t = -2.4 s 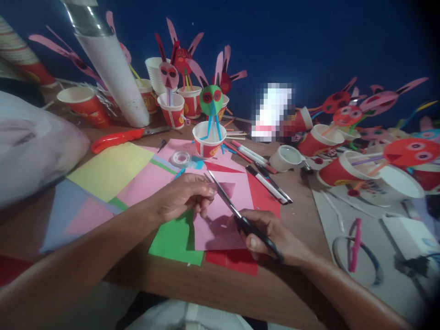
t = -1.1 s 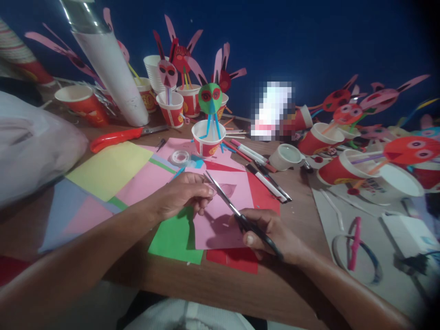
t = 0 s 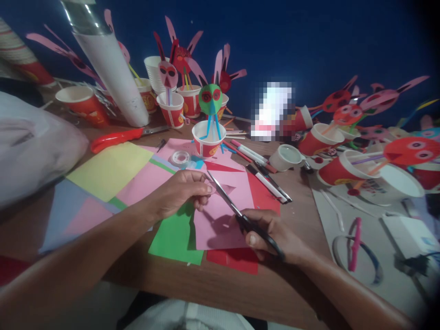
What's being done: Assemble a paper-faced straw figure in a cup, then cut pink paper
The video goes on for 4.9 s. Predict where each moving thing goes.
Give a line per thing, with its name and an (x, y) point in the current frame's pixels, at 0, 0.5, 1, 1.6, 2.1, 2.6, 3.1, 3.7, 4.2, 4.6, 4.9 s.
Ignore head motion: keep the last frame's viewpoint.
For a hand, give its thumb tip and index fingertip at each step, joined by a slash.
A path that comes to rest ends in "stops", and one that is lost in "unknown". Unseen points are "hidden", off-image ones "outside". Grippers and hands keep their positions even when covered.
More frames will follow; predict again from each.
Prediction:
small pink paper piece: (220, 188) (219, 187) (217, 188) (218, 185) (214, 181) (210, 180) (209, 180) (212, 183) (213, 185) (215, 186) (217, 187)
right hand: (246, 239)/(233, 232) (246, 240)/(233, 231) (243, 240)/(235, 234) (239, 238)/(232, 228) (240, 240)/(230, 227) (239, 240)/(228, 227) (238, 241)/(228, 228) (240, 245)/(232, 232) stops

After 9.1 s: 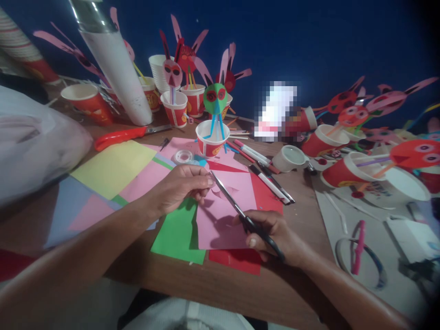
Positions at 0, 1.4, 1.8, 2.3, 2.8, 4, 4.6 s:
black-handled scissors: (245, 218) (246, 218) (246, 218) (245, 220) (246, 223) (248, 208) (246, 209)
left hand: (215, 182)/(210, 187) (212, 181)/(207, 186) (210, 184)/(205, 187) (210, 189)/(203, 192) (209, 191)/(202, 193) (213, 189)/(210, 190) (210, 186)/(206, 182)
right hand: (243, 243)/(234, 228) (242, 242)/(237, 232) (243, 242)/(237, 234) (247, 245)/(242, 239) (245, 248)/(241, 240) (246, 231)/(241, 215) (244, 232)/(238, 216)

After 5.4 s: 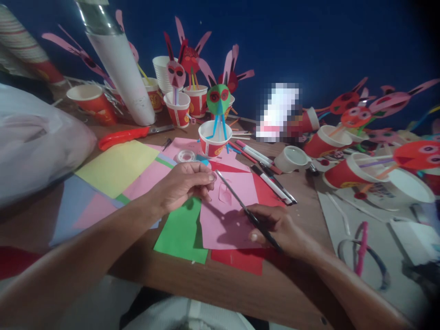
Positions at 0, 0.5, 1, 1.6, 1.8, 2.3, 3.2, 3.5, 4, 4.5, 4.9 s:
small pink paper piece: (213, 177) (213, 174) (215, 179) (214, 185) stops
left hand: (216, 178)/(211, 180) (215, 177)/(209, 178) (219, 182)/(217, 185) (217, 190)/(210, 193) (217, 191)/(208, 194) (216, 193)/(207, 195) (215, 193)/(208, 195) (215, 193)/(209, 194) (218, 187)/(212, 190) stops
right hand: (247, 236)/(238, 216) (247, 232)/(240, 216) (248, 239)/(239, 223) (251, 242)/(245, 230) (251, 242)/(247, 232) (251, 242)/(249, 233) (252, 243)/(248, 235) (252, 244)/(247, 234) (250, 240)/(242, 226) (249, 241)/(243, 230) (249, 242)/(243, 231)

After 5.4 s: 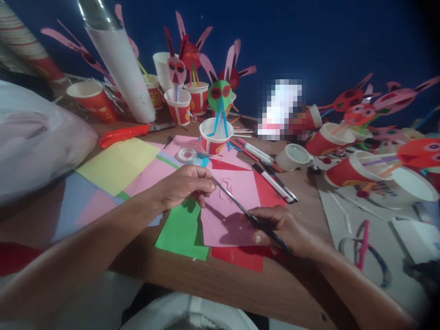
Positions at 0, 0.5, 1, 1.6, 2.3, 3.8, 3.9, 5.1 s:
black-handled scissors: (251, 217) (249, 219) (249, 220) (252, 213) (252, 210) (252, 203) (252, 203) (261, 195)
small pink paper piece: (214, 183) (211, 186) (210, 187) (210, 188) (214, 178) (210, 165) (210, 165) (229, 184)
left hand: (215, 188)/(211, 189) (213, 193)/(209, 191) (212, 196)/(207, 194) (214, 193)/(209, 192) (207, 171)/(218, 178) (213, 171)/(207, 169) (212, 170)/(207, 168) (222, 184)/(232, 189)
right hand: (250, 240)/(244, 230) (250, 242)/(249, 236) (250, 244)/(252, 239) (249, 235)/(241, 222) (250, 228)/(245, 221) (249, 225)/(244, 210) (250, 224)/(244, 210) (253, 208)/(250, 196)

